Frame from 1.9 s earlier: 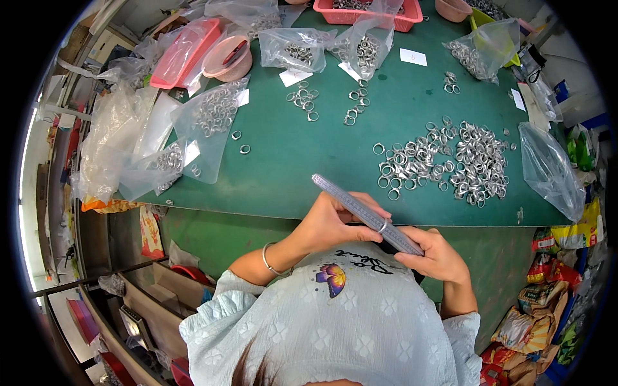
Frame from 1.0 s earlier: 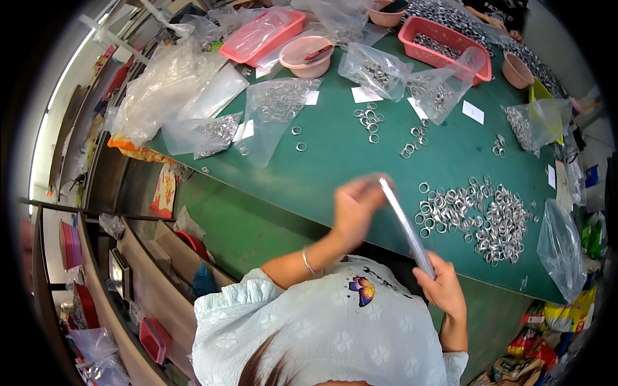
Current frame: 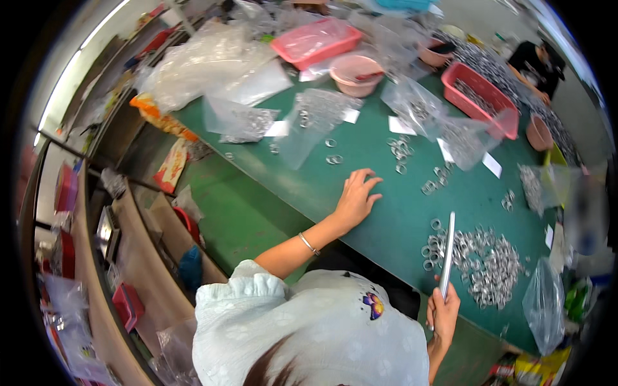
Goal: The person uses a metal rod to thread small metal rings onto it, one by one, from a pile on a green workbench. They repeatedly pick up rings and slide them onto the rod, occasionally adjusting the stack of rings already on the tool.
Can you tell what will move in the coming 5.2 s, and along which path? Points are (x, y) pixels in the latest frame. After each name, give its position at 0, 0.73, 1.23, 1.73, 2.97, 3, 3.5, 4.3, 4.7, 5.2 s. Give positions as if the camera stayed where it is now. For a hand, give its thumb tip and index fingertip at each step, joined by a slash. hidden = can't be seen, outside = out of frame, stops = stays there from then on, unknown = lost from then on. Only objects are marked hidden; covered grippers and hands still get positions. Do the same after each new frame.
tapered metal sizing rod: (448, 261) (459, 272) (420, 261) (417, 258) (415, 254) (415, 253) (358, 228) (391, 238) (404, 243) (425, 266)
silver metal ring: (436, 224) (434, 210) (406, 203) (418, 269) (418, 266) (418, 264) (323, 186) (330, 167) stops
left hand: (377, 198)/(380, 181) (432, 217)/(435, 211) (401, 210)/(405, 194) (412, 271)/(425, 261) (411, 264)/(423, 257) (411, 263)/(421, 255) (325, 191)/(330, 184) (333, 172)/(326, 158) (231, 364)/(250, 371) (155, 382)/outside
right hand: (435, 289)/(435, 278) (439, 301)/(444, 288) (409, 303)/(415, 284) (405, 302)/(412, 284) (409, 300)/(413, 280) (409, 298)/(412, 279) (372, 265)/(374, 249) (392, 270)/(392, 262) (400, 273)/(399, 268) (416, 294)/(414, 295)

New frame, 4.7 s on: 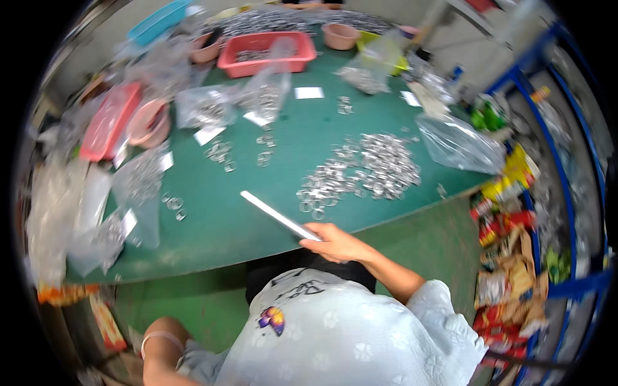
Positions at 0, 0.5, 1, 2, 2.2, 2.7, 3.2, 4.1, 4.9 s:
tapered metal sizing rod: (284, 219) (316, 220) (404, 198) (422, 169) (421, 170) (424, 173) (423, 170) (385, 179) (369, 173)
silver metal ring: hidden hidden hidden hidden hidden (392, 126) (387, 147) (346, 176) (325, 158)
pile of silver rings: (363, 172) (363, 172) (363, 172) (384, 164) (384, 166) (376, 164) stops
left hand: outside outside (329, 228)/(319, 179) (358, 166)/(356, 146) (373, 147)/(375, 136) (393, 133)/(392, 126) (387, 154)/(387, 139) (346, 190)/(348, 168) (321, 157)/(340, 146)
right hand: (303, 244)/(301, 240) (332, 246)/(332, 248) (395, 224)/(395, 212) (410, 186)/(413, 178) (409, 188)/(412, 180) (410, 190)/(414, 182) (411, 191)/(412, 181) (392, 227)/(381, 208) (378, 220)/(366, 202)

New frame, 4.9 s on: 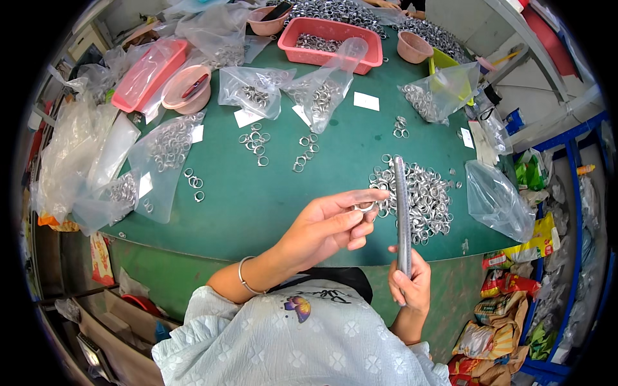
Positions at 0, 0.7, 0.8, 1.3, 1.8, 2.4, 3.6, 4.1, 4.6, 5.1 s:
tapered metal sizing rod: (404, 219) (383, 239) (382, 242) (378, 243) (407, 198) (397, 196) (360, 235) (362, 232) (358, 240) (361, 234)
silver metal ring: (364, 205) (334, 191) (332, 189) (342, 197) (371, 219) (355, 204) (374, 251) (374, 243) (371, 252) (366, 239)
left hand: (360, 207)/(385, 194) (333, 175)/(354, 179) (337, 181)/(355, 188) (342, 200)/(351, 196) (364, 212)/(374, 221) (354, 211)/(359, 203) (373, 261)/(379, 242) (374, 252)/(378, 238) (373, 263)/(376, 246) (364, 246)/(369, 237)
right hand: (395, 271)/(390, 247) (389, 287)/(381, 263) (390, 288)/(381, 264) (391, 284)/(383, 264) (377, 236)/(390, 221) (381, 232)/(381, 221) (375, 282)/(372, 264) (373, 280)/(372, 262) (375, 284)/(367, 267) (371, 270)/(361, 255)

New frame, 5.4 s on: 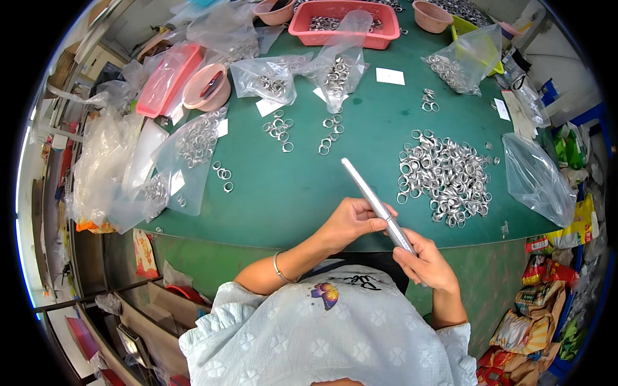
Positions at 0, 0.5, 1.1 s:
silver metal ring: (387, 219) (316, 160) (290, 146)
left hand: (387, 224)/(393, 214) (316, 165)/(327, 157) (298, 153)/(291, 141)

